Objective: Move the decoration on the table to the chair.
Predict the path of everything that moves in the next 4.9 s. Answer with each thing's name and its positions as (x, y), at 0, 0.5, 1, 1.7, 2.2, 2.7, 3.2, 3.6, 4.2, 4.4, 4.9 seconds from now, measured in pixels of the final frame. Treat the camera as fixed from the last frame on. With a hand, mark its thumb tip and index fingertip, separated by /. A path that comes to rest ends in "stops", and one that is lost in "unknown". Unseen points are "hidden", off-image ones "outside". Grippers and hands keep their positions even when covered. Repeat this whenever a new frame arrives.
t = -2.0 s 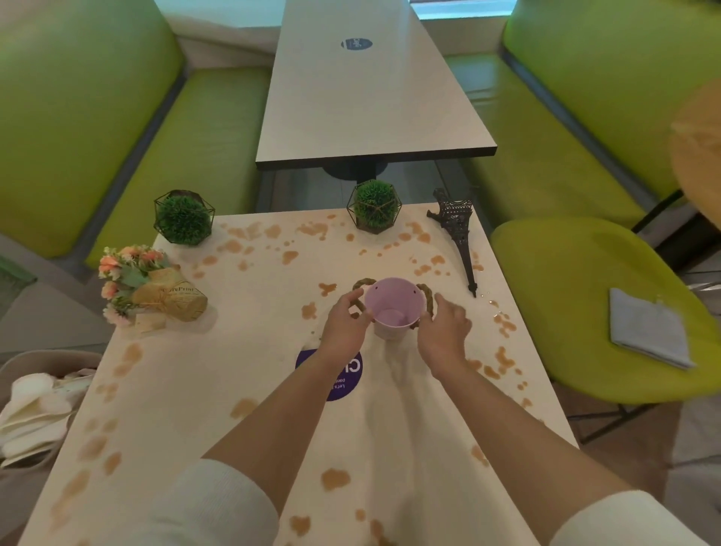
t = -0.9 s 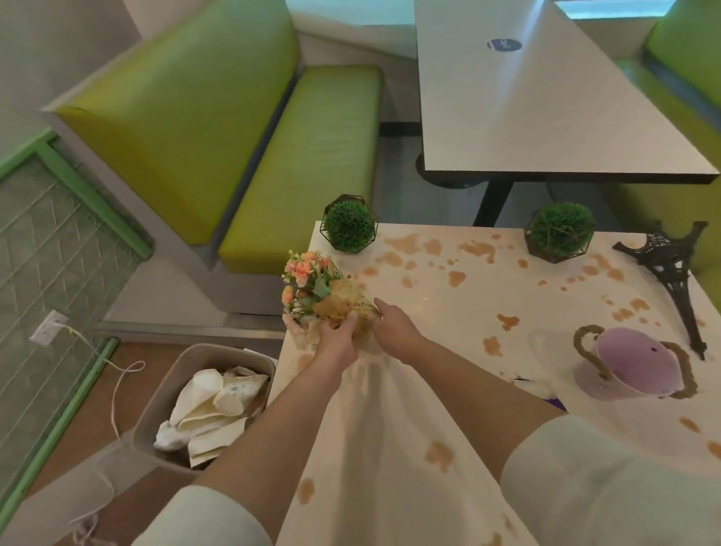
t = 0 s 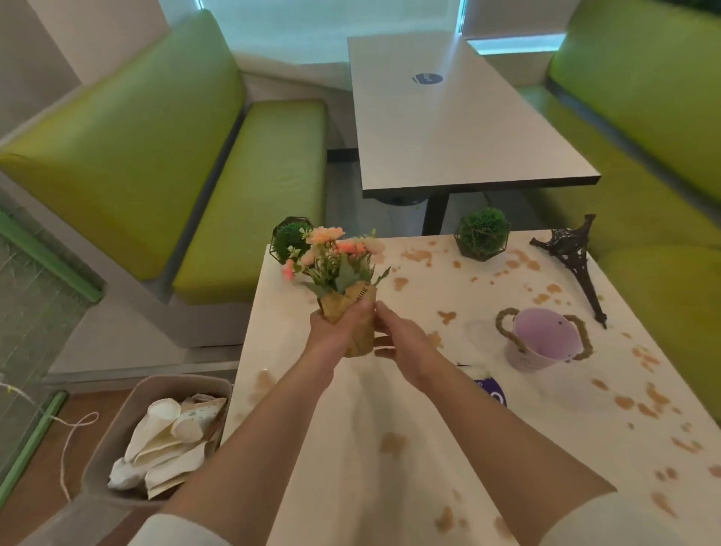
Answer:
small pink bucket with rope handles: (542, 339) (542, 339) (542, 339) (547, 359) (625, 384) outside outside outside outside stops
peach flower bouquet in brown wrap: (340, 281) (521, 267) (567, 288) (551, 317) (628, 321) outside outside outside outside outside outside
left hand: (366, 298)/(331, 306) (559, 315)/(504, 294) (596, 343)/(542, 309) (576, 370)/(529, 320) (661, 388)/(586, 325) outside outside outside outside outside (717, 269)/(696, 267)
right hand: (377, 305)/(359, 319) (553, 301)/(537, 292) (576, 328)/(582, 323) (568, 351)/(567, 328) (651, 370)/(641, 350) outside outside outside outside outside outside

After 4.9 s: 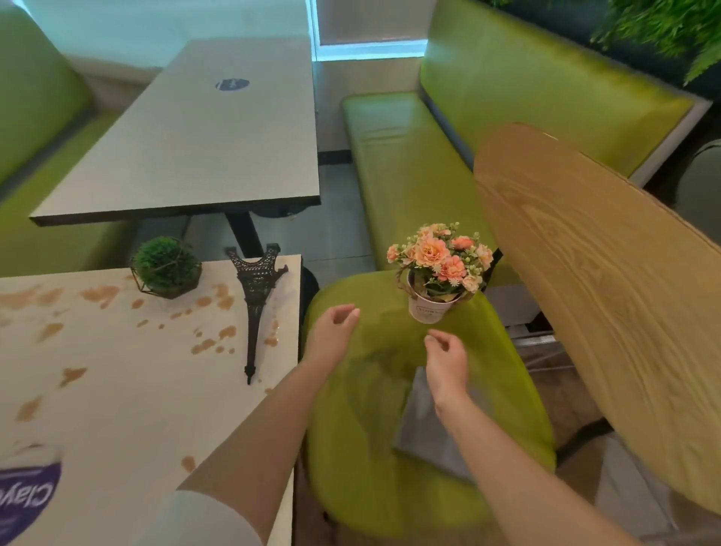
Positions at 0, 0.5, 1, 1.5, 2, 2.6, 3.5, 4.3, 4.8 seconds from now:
black Eiffel Tower model: (257, 288) (256, 286) (253, 283) (275, 266) (338, 300) (374, 308) (368, 297) stops
left hand: (357, 310)/(354, 306) (266, 355)/(244, 346) (231, 344)/(232, 346) (239, 287)/(232, 293) (338, 228)/(324, 222) (372, 307)/(364, 282) (358, 294)/(347, 276) (137, 343)/(145, 325) (83, 319)/(88, 310)
right hand: (431, 335)/(429, 330) (331, 341)/(326, 340) (292, 329)/(286, 323) (254, 289)/(250, 273) (337, 258)/(332, 246) (375, 265)/(369, 251) (367, 258)/(368, 244) (226, 329)/(242, 306) (159, 308)/(178, 291)

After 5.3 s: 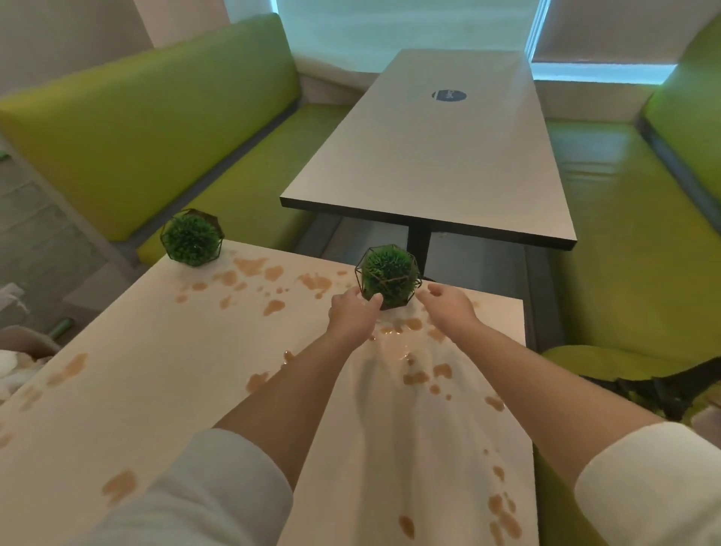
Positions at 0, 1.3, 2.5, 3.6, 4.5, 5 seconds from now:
green moss ball in wire frame: (389, 276) (485, 385) outside outside stops
left hand: (376, 290)/(356, 286) (488, 379)/(440, 370) outside/(703, 525) outside (239, 388)/(242, 363) (141, 323)/(143, 310)
right hand: (421, 286)/(430, 282) (519, 396)/(534, 389) outside outside (280, 423)/(308, 388) (192, 334)/(217, 313)

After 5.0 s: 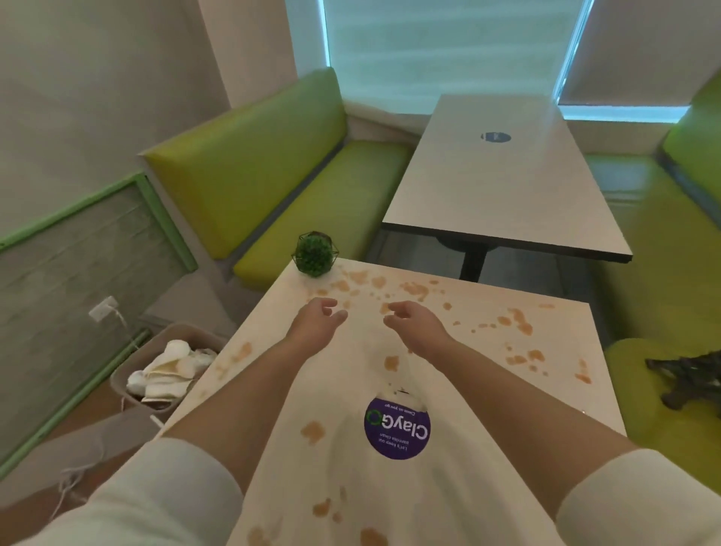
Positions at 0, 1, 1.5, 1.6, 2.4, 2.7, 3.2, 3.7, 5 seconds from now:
green moss ball in wire frame: (315, 253) (316, 255) (318, 264) (319, 266) (414, 360) (508, 397) (650, 459) (710, 443) outside
left hand: (344, 307)/(333, 301) (304, 255)/(292, 246) (306, 246)/(303, 243) (307, 244)/(305, 239) (413, 345)/(391, 338) (518, 381)/(493, 380) (686, 445)/(647, 446) outside/(703, 419) outside
right hand: (387, 314)/(391, 302) (318, 258)/(332, 246) (333, 259)/(331, 263) (336, 263)/(334, 269) (421, 352)/(449, 372) (528, 398)/(547, 409) (704, 469)/(697, 493) outside outside

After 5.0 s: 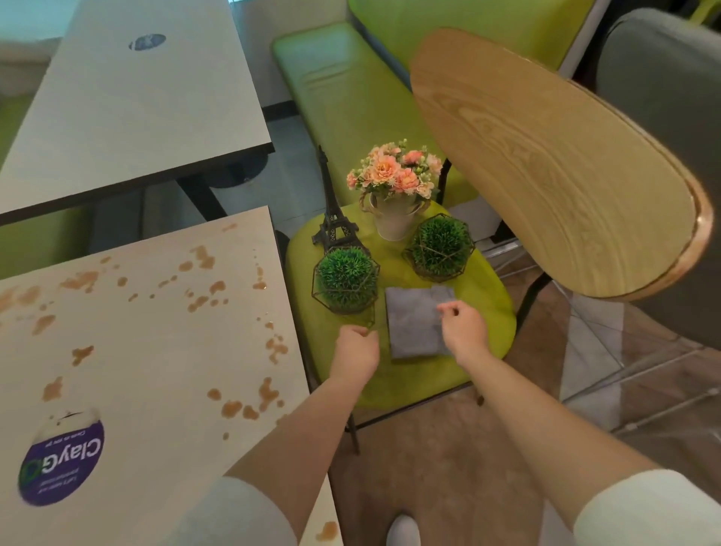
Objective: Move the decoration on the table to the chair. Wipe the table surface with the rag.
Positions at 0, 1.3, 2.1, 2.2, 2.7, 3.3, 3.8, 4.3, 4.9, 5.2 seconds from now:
gray folded rag: (419, 321) (307, 458) (299, 467) (303, 459) (295, 428) (287, 458) (292, 435) (268, 477) (258, 478) (264, 474)
left hand: (373, 331)/(363, 332) (285, 467)/(278, 436) (192, 505)/(183, 472) (185, 511)/(184, 474) (182, 512)/(183, 475) (187, 510)/(184, 474) (164, 529)/(169, 498) outside/(161, 512) stops
right hand: (448, 308)/(438, 309) (345, 469)/(314, 430) (290, 484)/(290, 444) (299, 471)/(296, 436) (295, 445)/(282, 422) (288, 490)/(260, 470) (281, 457)/(278, 432) (253, 513)/(228, 489) (237, 518)/(212, 493) (244, 510)/(221, 484)

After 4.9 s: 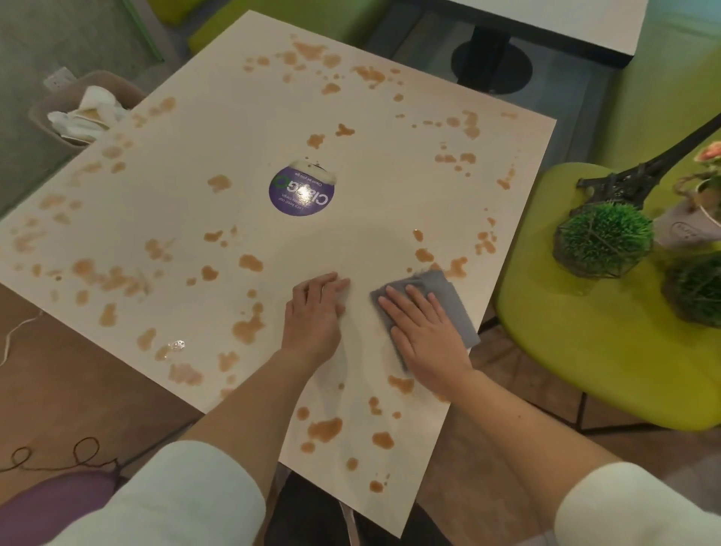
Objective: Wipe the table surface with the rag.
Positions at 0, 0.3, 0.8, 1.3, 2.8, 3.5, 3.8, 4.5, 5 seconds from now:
gray folded rag: (426, 316) (432, 318) (432, 334) (427, 354) (412, 443) (377, 478) (413, 432) (415, 386) (353, 423)
left hand: (335, 300)/(341, 276) (335, 300)/(342, 276) (338, 308)/(337, 297) (341, 301)/(346, 273) (344, 322)/(354, 300) (333, 334)/(354, 311) (333, 335)/(353, 310) (289, 372)/(299, 367) (232, 416)/(230, 435)
right hand: (393, 326)/(382, 296) (401, 326)/(391, 296) (393, 340)/(392, 308) (383, 361)/(388, 327) (405, 439)/(418, 407) (343, 463)/(364, 422) (380, 413)/(401, 377) (383, 381)/(377, 348) (315, 430)/(306, 397)

